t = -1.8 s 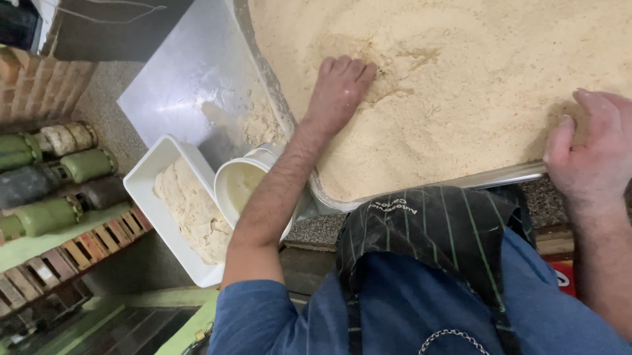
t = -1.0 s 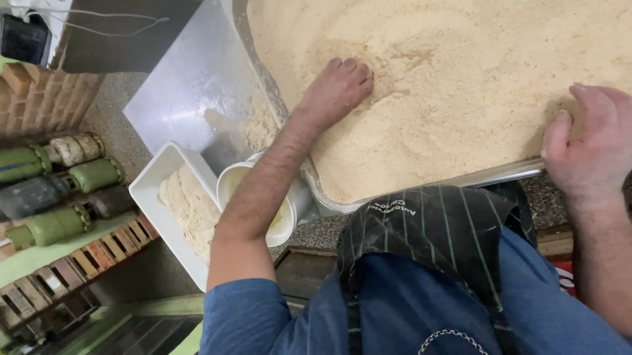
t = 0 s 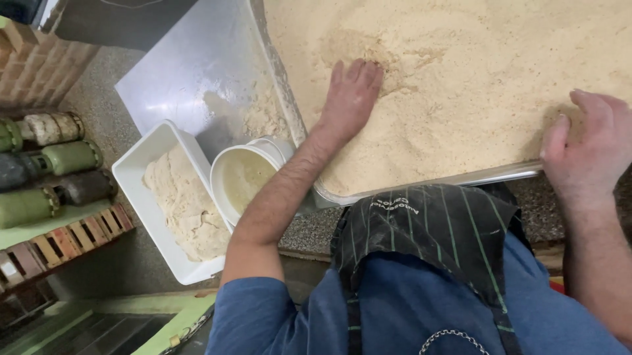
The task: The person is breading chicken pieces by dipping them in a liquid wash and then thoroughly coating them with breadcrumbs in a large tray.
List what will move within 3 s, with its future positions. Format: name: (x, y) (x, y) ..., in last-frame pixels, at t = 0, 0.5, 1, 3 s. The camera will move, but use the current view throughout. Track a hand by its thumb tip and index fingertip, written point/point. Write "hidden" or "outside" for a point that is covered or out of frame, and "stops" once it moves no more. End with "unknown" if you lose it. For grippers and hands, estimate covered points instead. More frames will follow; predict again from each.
left hand: (360, 94)/(380, 65) (362, 86)/(374, 74) (368, 90)/(376, 66) (326, 165)/(299, 157)
right hand: (568, 115)/(578, 93) (572, 114)/(581, 93) (594, 50)/(605, 33) (298, 89)/(292, 60)

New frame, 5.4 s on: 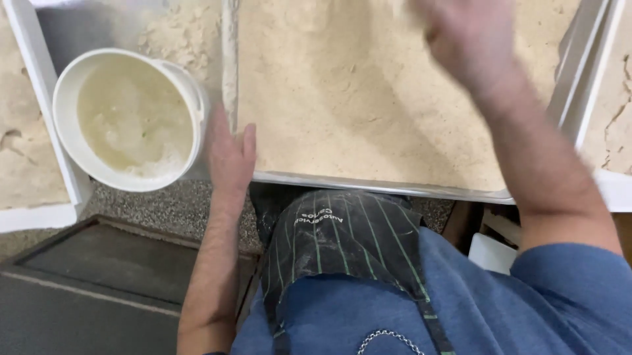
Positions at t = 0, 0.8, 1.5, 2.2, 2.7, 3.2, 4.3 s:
left hand: (253, 121)/(218, 92) (252, 120)/(220, 99) (248, 128)/(220, 108) (253, 121)/(224, 98) (251, 125)/(221, 106) (253, 120)/(222, 100) (261, 122)/(220, 96)

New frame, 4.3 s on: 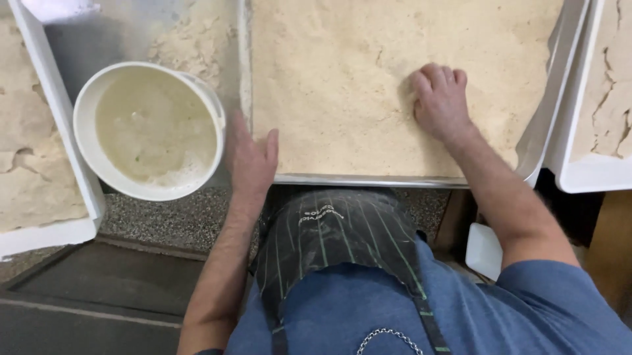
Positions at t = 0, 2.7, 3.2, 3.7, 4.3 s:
left hand: (274, 130)/(234, 107) (260, 126)/(234, 116) (260, 130)/(238, 121) (246, 125)/(232, 126) (232, 124)/(225, 132)

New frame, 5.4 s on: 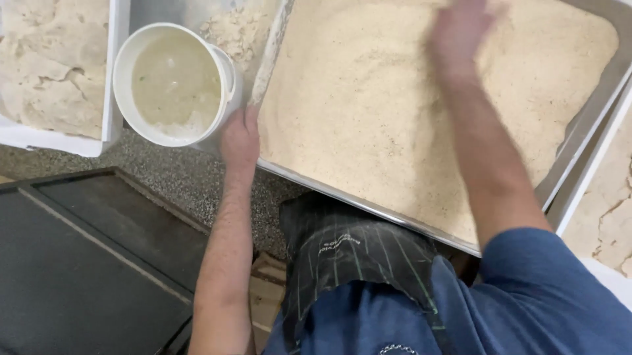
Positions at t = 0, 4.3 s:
left hand: (252, 106)/(254, 119) (191, 80)/(189, 80)
right hand: (452, 24)/(454, 17) (410, 182)/(421, 175)

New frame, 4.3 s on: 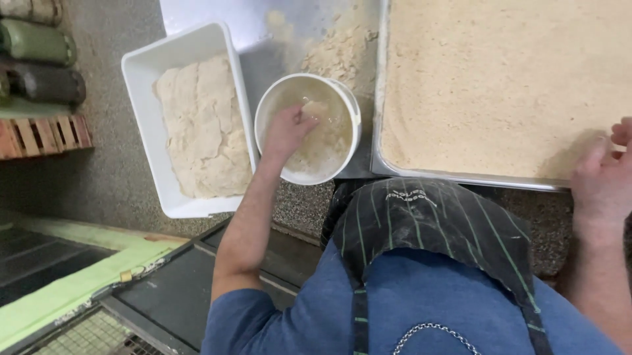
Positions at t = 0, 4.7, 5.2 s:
small oval chicken cutlet: (315, 110) (484, 37) (484, 37)
large forked chicken cutlet: hidden (319, 116) (417, 37)
left hand: (315, 119)/(311, 120) (309, 128)/(309, 115) (427, 40)/(423, 23)
right hand: (608, 140)/(623, 125) (615, 134)/(616, 148) (575, 146)/(573, 123)

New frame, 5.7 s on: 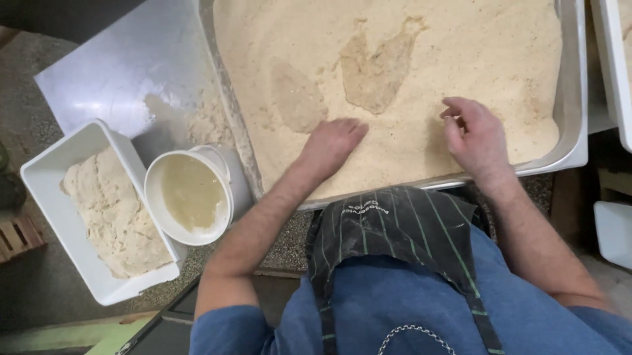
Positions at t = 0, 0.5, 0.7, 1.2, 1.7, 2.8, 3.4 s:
large forked chicken cutlet: (377, 71) (381, 70) (382, 70) (367, 63) (364, 71) (359, 70) (370, 72)
left hand: (353, 140)/(362, 127) (356, 52)/(352, 42) (366, 61)/(360, 46) (355, 71)/(357, 61) (345, 71)/(355, 61) (351, 52)/(350, 40) (355, 71)/(356, 58)
right hand: (446, 121)/(443, 102) (416, 50)/(419, 40) (413, 46)/(418, 37) (373, 39)/(381, 32) (363, 43)/(365, 30) (361, 35)/(364, 22) (365, 36)/(369, 31)

